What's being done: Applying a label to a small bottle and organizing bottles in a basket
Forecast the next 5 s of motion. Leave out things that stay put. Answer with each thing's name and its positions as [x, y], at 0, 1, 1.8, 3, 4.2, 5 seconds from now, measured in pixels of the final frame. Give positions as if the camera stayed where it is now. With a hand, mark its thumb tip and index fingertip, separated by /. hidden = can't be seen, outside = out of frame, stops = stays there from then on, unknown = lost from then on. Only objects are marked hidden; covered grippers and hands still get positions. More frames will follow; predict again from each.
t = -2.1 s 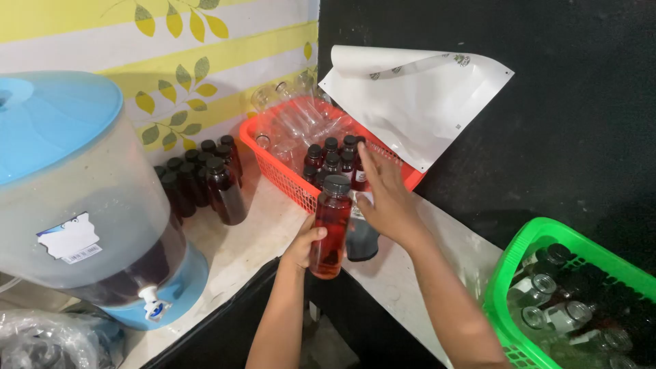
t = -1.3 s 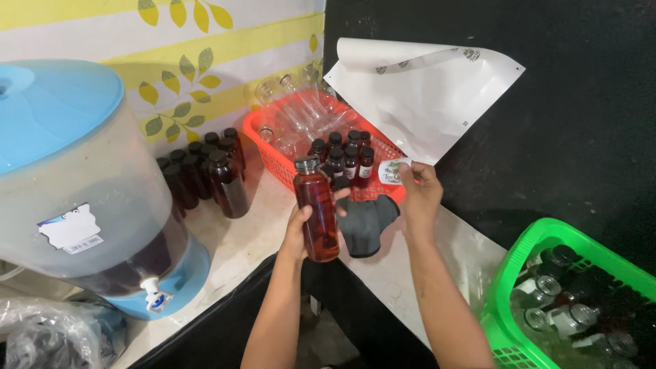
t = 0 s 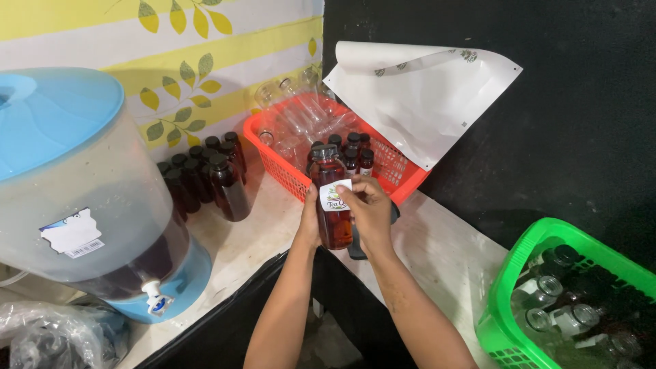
black-capped bottle of red tea: [332, 201] [323, 204] [337, 200] [339, 207] [332, 205] [301, 204]
white tea logo sticker: [335, 196] [323, 200] [338, 201] [340, 203] [331, 202] [296, 198]
dark gray cloth: [359, 238] [359, 238] [359, 238] [359, 238] [359, 238] [375, 220]
left hand: [316, 180]/[346, 181] [302, 181]/[335, 180] [321, 180]/[349, 176] [317, 180]/[349, 180] [320, 168]/[354, 176] [272, 192]/[301, 184]
right hand: [339, 186]/[346, 194] [339, 209]/[354, 186] [322, 220]/[334, 183] [340, 216]/[332, 189] [334, 234]/[349, 197] [333, 221]/[335, 205]

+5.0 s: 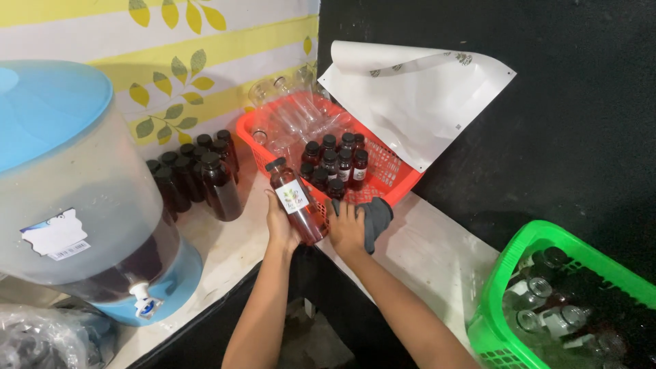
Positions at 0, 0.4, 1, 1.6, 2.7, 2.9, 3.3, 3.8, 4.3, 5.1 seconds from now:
black-capped bottle of red tea: [297, 203] [309, 204] [350, 180] [355, 178] [350, 182] [349, 185] [349, 181] [353, 176] stops
white tea logo sticker: [292, 197] [308, 200] [356, 185] hidden [349, 185] [348, 188] [350, 184] [352, 179] stops
dark gray cloth: [373, 219] [359, 225] [365, 216] [355, 210] [347, 210] [346, 213] [349, 209] [346, 209] [348, 203] [347, 211]
left hand: [267, 190]/[297, 183] [291, 182]/[300, 178] [352, 163]/[339, 152] [356, 177]/[350, 159] [366, 150]/[369, 151] [369, 151]/[373, 154] [366, 147]/[367, 149] [369, 145]/[370, 147] [356, 142]/[360, 142] [360, 142]/[366, 144]
right hand: [329, 220]/[331, 204] [357, 207]/[360, 171] [378, 181]/[396, 147] [339, 195]/[362, 160] [337, 202]/[351, 179] [334, 208]/[353, 188] [333, 189]/[357, 148] [333, 201]/[349, 173] [333, 185]/[352, 153] [331, 200]/[344, 176]

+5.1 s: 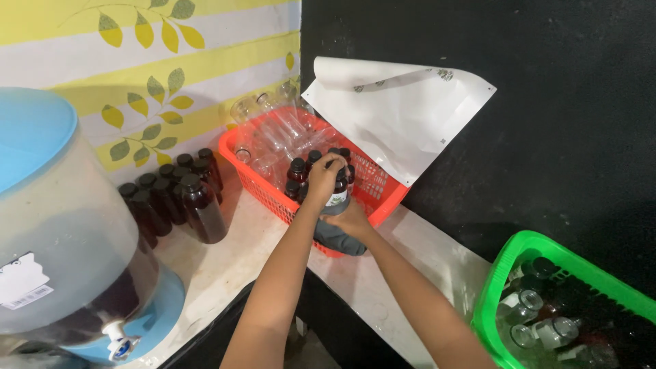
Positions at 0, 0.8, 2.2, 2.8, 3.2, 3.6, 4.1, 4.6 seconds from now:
right hand: [319, 220]/[331, 194] [323, 219]/[333, 190] [321, 198]/[333, 182] [324, 232]/[332, 198] [324, 203]/[336, 184] [322, 200]/[336, 187] [326, 201]/[338, 188] [325, 211]/[334, 194]

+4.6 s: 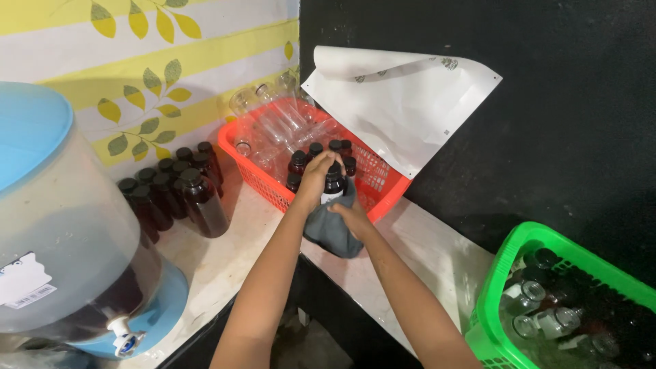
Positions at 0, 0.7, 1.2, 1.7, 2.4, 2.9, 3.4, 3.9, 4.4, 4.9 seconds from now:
left hand: [335, 154]/[346, 163] [335, 156]/[345, 168] [334, 156]/[346, 166] [338, 161]/[349, 164] [340, 162]/[350, 162] [344, 156]/[349, 155] [343, 150]/[355, 143] [333, 151]/[337, 137] [343, 157]/[357, 157] [342, 161]/[358, 153]
right hand: [325, 205]/[335, 187] [320, 194]/[339, 176] [321, 203]/[336, 177] [324, 194]/[337, 177] [317, 218]/[333, 183] [313, 193]/[340, 161] [315, 198]/[346, 169] [319, 217]/[333, 196] [311, 184]/[335, 153] [315, 212]/[338, 185]

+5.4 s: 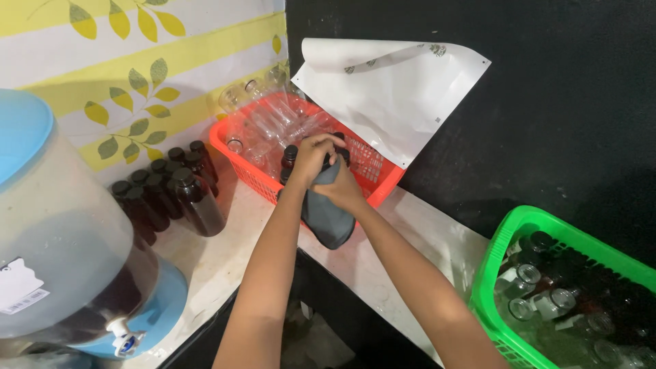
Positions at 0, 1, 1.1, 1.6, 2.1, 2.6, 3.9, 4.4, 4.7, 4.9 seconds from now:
right hand: [309, 187]/[325, 161] [309, 206]/[321, 177] [305, 194]/[320, 166] [312, 201]/[326, 175] [315, 216]/[325, 187] [301, 183]/[318, 150] [302, 189]/[324, 161] [310, 214]/[328, 188] [309, 188]/[328, 156] [309, 189]/[325, 154]

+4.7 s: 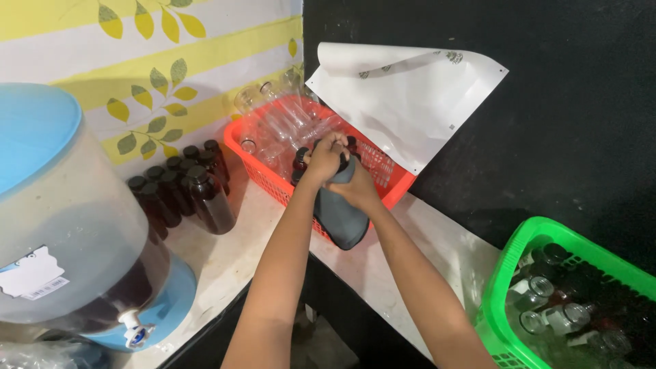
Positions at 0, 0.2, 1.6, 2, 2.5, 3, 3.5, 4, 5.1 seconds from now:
dark gray cloth: [339, 213] [335, 213] [336, 212] [341, 223] [337, 208] [337, 218] [343, 227] [341, 212] [328, 215]
left hand: [339, 144]/[348, 143] [341, 144]/[352, 144] [354, 157]/[363, 144] [355, 154]/[364, 152] [354, 155]/[366, 145] [356, 151]/[367, 139] [355, 152]/[367, 141] [355, 152]/[364, 142] [355, 150]/[359, 142]
right hand: [322, 187]/[341, 157] [321, 188]/[338, 155] [331, 197]/[338, 170] [324, 211]/[332, 187] [318, 182]/[335, 152] [322, 205]/[336, 181] [325, 219]/[338, 194] [324, 192]/[341, 164] [320, 201]/[344, 186]

